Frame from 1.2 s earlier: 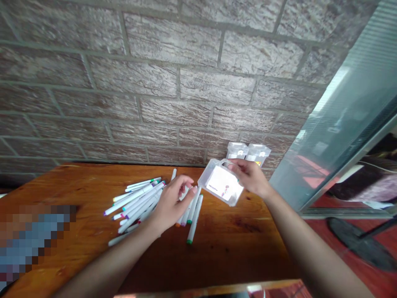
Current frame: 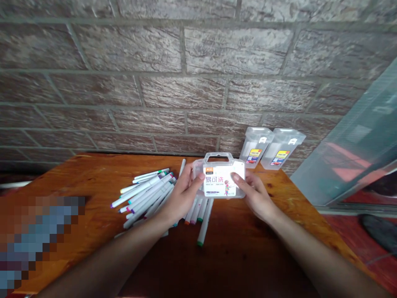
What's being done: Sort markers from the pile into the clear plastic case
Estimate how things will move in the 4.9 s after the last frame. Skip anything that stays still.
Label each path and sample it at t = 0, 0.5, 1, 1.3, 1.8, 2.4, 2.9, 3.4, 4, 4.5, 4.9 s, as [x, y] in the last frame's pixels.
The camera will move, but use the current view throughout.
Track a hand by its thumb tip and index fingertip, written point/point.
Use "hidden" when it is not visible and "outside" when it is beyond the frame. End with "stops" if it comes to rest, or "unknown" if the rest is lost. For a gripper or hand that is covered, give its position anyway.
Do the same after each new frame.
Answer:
clear plastic case with handle: [219, 177] [225, 174] [223, 171] [223, 179] [230, 179] [223, 163] [214, 176] [220, 192] [221, 197] stops
left hand: [205, 172]/[206, 167] [203, 173]/[197, 160] [214, 185]/[201, 157] [211, 184]/[205, 160] [214, 187]/[214, 173] [207, 178]/[194, 155] [214, 182]/[212, 170] [208, 184]/[205, 177] [199, 180]/[206, 179] stops
right hand: [234, 175]/[226, 175] [236, 175]/[235, 174] [228, 187]/[228, 174] [232, 185]/[230, 172] [235, 181]/[234, 171] [230, 180]/[229, 172] [227, 193]/[221, 180] [243, 178]/[234, 170] [249, 186]/[238, 179] [245, 185]/[236, 181] [245, 184]/[234, 180]

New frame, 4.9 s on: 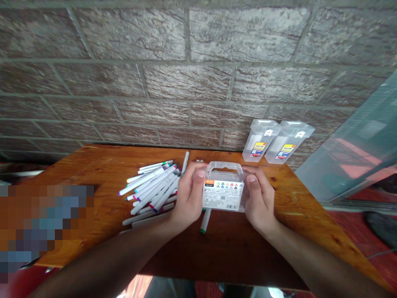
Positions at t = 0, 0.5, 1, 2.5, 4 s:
clear plastic case with handle: [223, 189] [223, 189] [224, 189] [224, 196] [224, 198]
left hand: [202, 171]/[210, 171] [202, 170]/[210, 171] [202, 170]/[210, 172] [203, 173]/[202, 186] [204, 182]/[205, 187]
right hand: [249, 176]/[238, 172] [249, 175]/[238, 172] [249, 176]/[238, 173] [246, 176]/[245, 189] [249, 184]/[242, 187]

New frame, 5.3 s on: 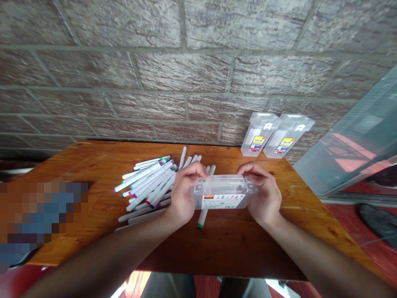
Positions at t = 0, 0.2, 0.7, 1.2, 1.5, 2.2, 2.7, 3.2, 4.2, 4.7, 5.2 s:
clear plastic case with handle: [223, 192] [224, 192] [225, 193] [225, 192] [228, 191] [247, 175] [244, 179] [239, 183] [234, 181] [217, 164] [219, 164]
left hand: [199, 177]/[206, 184] [197, 178]/[207, 184] [196, 175]/[206, 184] [198, 177]/[208, 180] [206, 173]/[207, 182] [217, 179]/[221, 178] [218, 178]/[219, 182] [217, 175]/[221, 176] [229, 187]/[224, 168] [207, 166]/[203, 148] [202, 177]/[200, 155]
right hand: [250, 177]/[239, 179] [253, 179]/[240, 178] [254, 177]/[241, 177] [250, 175]/[243, 172] [253, 169]/[253, 176] [279, 163]/[273, 169] [278, 160]/[270, 168] [265, 154]/[263, 166] [268, 147]/[261, 161] [248, 158]/[247, 158] [253, 163]/[252, 160]

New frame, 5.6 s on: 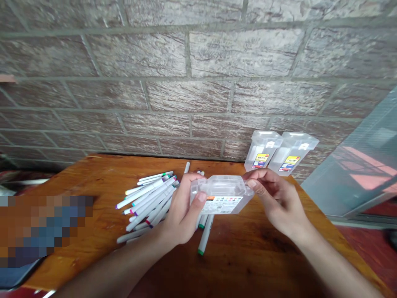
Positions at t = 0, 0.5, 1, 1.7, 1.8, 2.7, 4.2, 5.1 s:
clear plastic case with handle: [221, 195] [228, 209] [227, 207] [219, 185] [219, 184] [230, 210] [290, 245] [271, 237]
left hand: [201, 193]/[203, 182] [208, 193]/[215, 195] [212, 192]/[212, 198] [175, 163]/[174, 164] [175, 163]/[174, 165] [196, 169]/[199, 172] [241, 232]/[239, 208] [234, 248]/[234, 233]
right hand: [248, 181]/[247, 183] [249, 177]/[247, 186] [253, 178]/[249, 174] [250, 176]/[237, 172] [251, 175]/[239, 171] [264, 176]/[235, 183] [350, 269]/[347, 246] [318, 244]/[309, 230]

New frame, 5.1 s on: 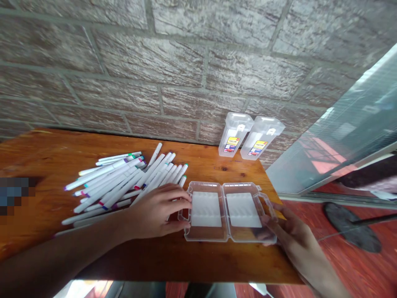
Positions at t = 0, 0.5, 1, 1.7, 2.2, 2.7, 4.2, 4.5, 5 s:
white marker with green band: [121, 156] [121, 156] [121, 156] [121, 156] [121, 156] [121, 156] [192, 172] [198, 172] [198, 170]
left hand: [190, 222]/[193, 209] [190, 216]/[190, 211] [188, 214]/[188, 212] [183, 195]/[185, 196] [175, 185]/[176, 188] [111, 152]/[112, 157] [195, 183]/[192, 184] [181, 171]/[183, 157] [171, 171]/[183, 164]

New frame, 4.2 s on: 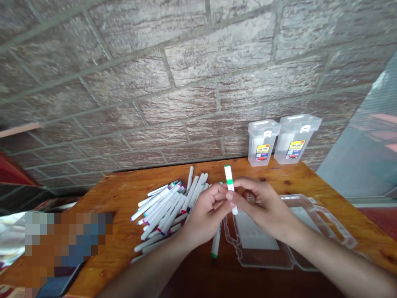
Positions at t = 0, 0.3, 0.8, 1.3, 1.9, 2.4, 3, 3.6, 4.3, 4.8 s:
white marker with green band: [231, 190] [235, 189] [236, 187] [241, 192] [238, 189] [234, 189] [232, 190] [233, 189] [236, 189] [235, 191]
left hand: [239, 200]/[235, 202] [222, 191]/[219, 177] [213, 193]/[222, 184] [214, 198]/[224, 194] [213, 196]/[220, 189] [215, 199]/[219, 188] [206, 195]/[216, 190] [212, 196]/[216, 187] [214, 192]/[219, 188] [218, 195]/[218, 192]
right hand: [227, 195]/[223, 191] [230, 194]/[223, 192] [236, 189]/[235, 190] [241, 186]/[246, 188] [240, 183]/[246, 188] [239, 183]/[244, 187] [239, 186]/[243, 189] [240, 185]/[242, 189] [237, 187]/[241, 191] [235, 190]/[239, 193]

